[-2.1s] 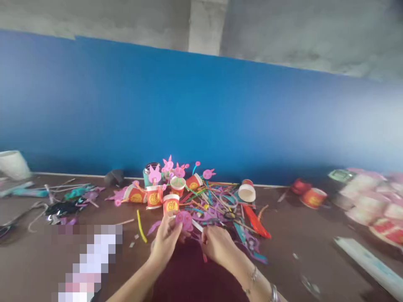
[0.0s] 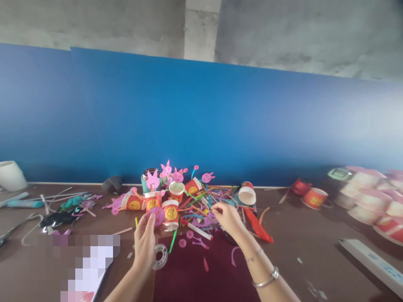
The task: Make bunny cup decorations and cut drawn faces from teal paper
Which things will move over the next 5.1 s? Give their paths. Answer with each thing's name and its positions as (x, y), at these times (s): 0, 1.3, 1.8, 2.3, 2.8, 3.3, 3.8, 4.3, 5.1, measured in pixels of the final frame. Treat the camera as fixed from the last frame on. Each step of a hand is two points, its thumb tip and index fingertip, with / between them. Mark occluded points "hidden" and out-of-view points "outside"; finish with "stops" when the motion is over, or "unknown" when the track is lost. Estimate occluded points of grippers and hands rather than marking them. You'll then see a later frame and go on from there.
pink paper bunny face: (157, 216) (152, 208) (173, 226) (172, 236) hidden hidden hidden hidden hidden
white tape roll: hidden hidden hidden (227, 204) (210, 201) (190, 218) (199, 216) (196, 220) (196, 223)
clear tape roll with spoked core: (159, 256) (162, 243) (192, 240) (178, 280) stops
left hand: (156, 214)/(157, 214) (157, 213)/(156, 212) (175, 221)/(175, 220) (174, 225)/(174, 227) (177, 249)/(188, 243) (189, 225)/(190, 225) (194, 226)/(192, 219) (187, 224)/(189, 213) (193, 229)/(193, 236)
right hand: (215, 210)/(210, 212) (165, 247)/(163, 246) (189, 239)/(190, 239) (230, 208)/(226, 207) (211, 208)/(210, 213) (194, 239)/(188, 241) (199, 234)/(191, 237) (201, 222)/(200, 234) (197, 231)/(193, 239)

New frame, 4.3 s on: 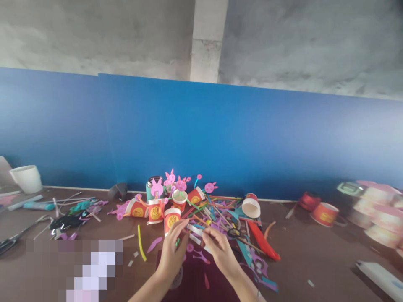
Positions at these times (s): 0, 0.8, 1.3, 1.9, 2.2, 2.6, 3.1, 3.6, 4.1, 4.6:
pink paper bunny face: hidden hidden hidden (189, 252) (189, 252) (202, 233) (199, 241) (198, 245) (199, 239) (199, 247)
white tape roll: (196, 229) (197, 231) (209, 219) (224, 222) stops
left hand: (187, 232)/(190, 222) (193, 238)/(194, 246) (186, 229)/(189, 233) (189, 231)/(196, 228) (187, 232)/(183, 216) (190, 234)/(191, 231) (194, 246)/(196, 241) (198, 241)/(192, 250) (176, 223)/(165, 211) (176, 233)/(158, 211)
right hand: (202, 231)/(201, 244) (198, 241)/(194, 250) (210, 225)/(206, 231) (200, 233)/(200, 239) (199, 235)/(201, 225) (207, 231)/(211, 219) (201, 237)/(205, 224) (202, 232)/(205, 226) (204, 231)/(209, 222) (203, 232)/(206, 226)

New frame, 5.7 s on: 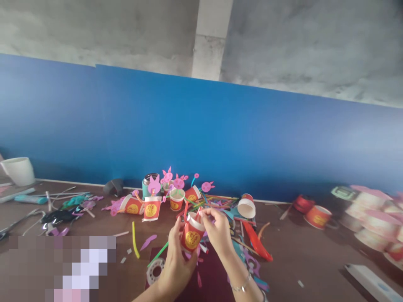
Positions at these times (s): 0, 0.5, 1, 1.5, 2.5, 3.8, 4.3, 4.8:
red paper cup with handle: (193, 234) (197, 244) (197, 244) (198, 243) (199, 244) (201, 246) (200, 253) (198, 253)
left hand: (193, 246)/(178, 219) (197, 218)/(195, 216) (196, 220)/(196, 221) (197, 218)/(196, 219) (199, 219)/(198, 218) (201, 218)/(197, 220) (202, 217)/(198, 225) (203, 221)/(198, 225)
right hand: (202, 211)/(200, 216) (202, 215)/(199, 220) (202, 218)/(198, 222) (202, 216)/(196, 217) (202, 215)/(202, 222) (201, 213)/(201, 220) (203, 221)/(202, 226) (199, 218)/(199, 224)

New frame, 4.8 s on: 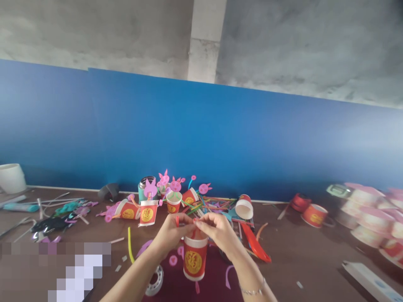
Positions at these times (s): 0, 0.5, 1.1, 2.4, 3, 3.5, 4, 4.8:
pink paper bunny face: (186, 255) (186, 255) (186, 255) (186, 255) (186, 255) (189, 253) (194, 220) (194, 223)
red paper cup with handle: (195, 258) (193, 250) (192, 248) (192, 249) (172, 223) (175, 227) (190, 259) (190, 264)
left hand: (200, 225)/(195, 228) (195, 221)/(194, 223) (193, 222)/(195, 225) (191, 225)/(195, 225) (172, 205)/(171, 206) (178, 209)/(180, 207) (197, 234)/(197, 231) (196, 239)/(199, 233)
right hand: (196, 221)/(196, 227) (202, 216)/(199, 222) (199, 222)/(196, 227) (200, 222)/(198, 228) (212, 229)/(205, 228) (199, 251)/(195, 249) (201, 216)/(200, 217) (201, 218)/(198, 219)

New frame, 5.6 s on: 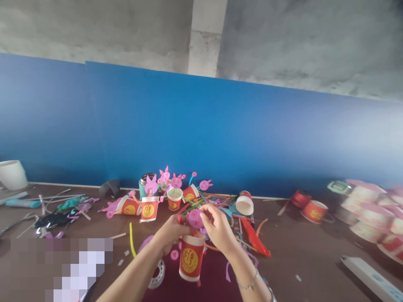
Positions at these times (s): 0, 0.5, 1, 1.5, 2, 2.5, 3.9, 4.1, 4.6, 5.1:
pink paper bunny face: (196, 219) (194, 219) (195, 219) (194, 219) (195, 218) (198, 218) (179, 197) stops
red paper cup with handle: (191, 258) (190, 258) (189, 260) (188, 259) (190, 258) (190, 255) (177, 219) stops
white tape roll: (217, 218) (217, 218) (217, 218) (217, 218) (217, 218) (217, 218) (217, 218) (217, 218) (217, 220) (210, 215)
left hand: (198, 232)/(196, 228) (204, 230)/(197, 230) (202, 224)/(196, 230) (203, 227)/(197, 231) (201, 223)/(197, 227) (199, 224)/(194, 228) (176, 214)/(160, 205) (173, 218)/(163, 203) (183, 257)/(188, 255) (186, 248)/(196, 244)
right hand: (202, 214)/(199, 215) (200, 216)/(197, 214) (199, 218)/(207, 228) (198, 220)/(205, 229) (198, 225)/(199, 229) (198, 226)/(200, 230) (207, 230)/(204, 238) (207, 247)/(201, 249) (216, 230)/(211, 234) (216, 218)/(213, 221)

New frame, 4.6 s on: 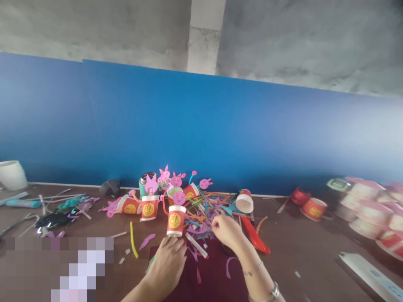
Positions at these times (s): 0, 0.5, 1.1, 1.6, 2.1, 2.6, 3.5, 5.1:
white tape roll: (217, 218) (210, 214) (196, 215) (199, 213) (199, 214) (199, 213) (202, 213) (210, 219)
left hand: (184, 255)/(189, 253) (187, 247)/(196, 243) (190, 213)/(196, 204) (191, 211)/(195, 205) (193, 212)/(194, 203) (187, 211)/(191, 197) (196, 215)/(198, 219) (187, 220)/(192, 216)
right hand: (217, 228)/(211, 232) (216, 216)/(213, 220) (202, 221)/(200, 225) (203, 221)/(201, 227) (201, 223)/(199, 226) (200, 220)/(200, 230) (200, 216)/(201, 230) (203, 217)/(203, 220)

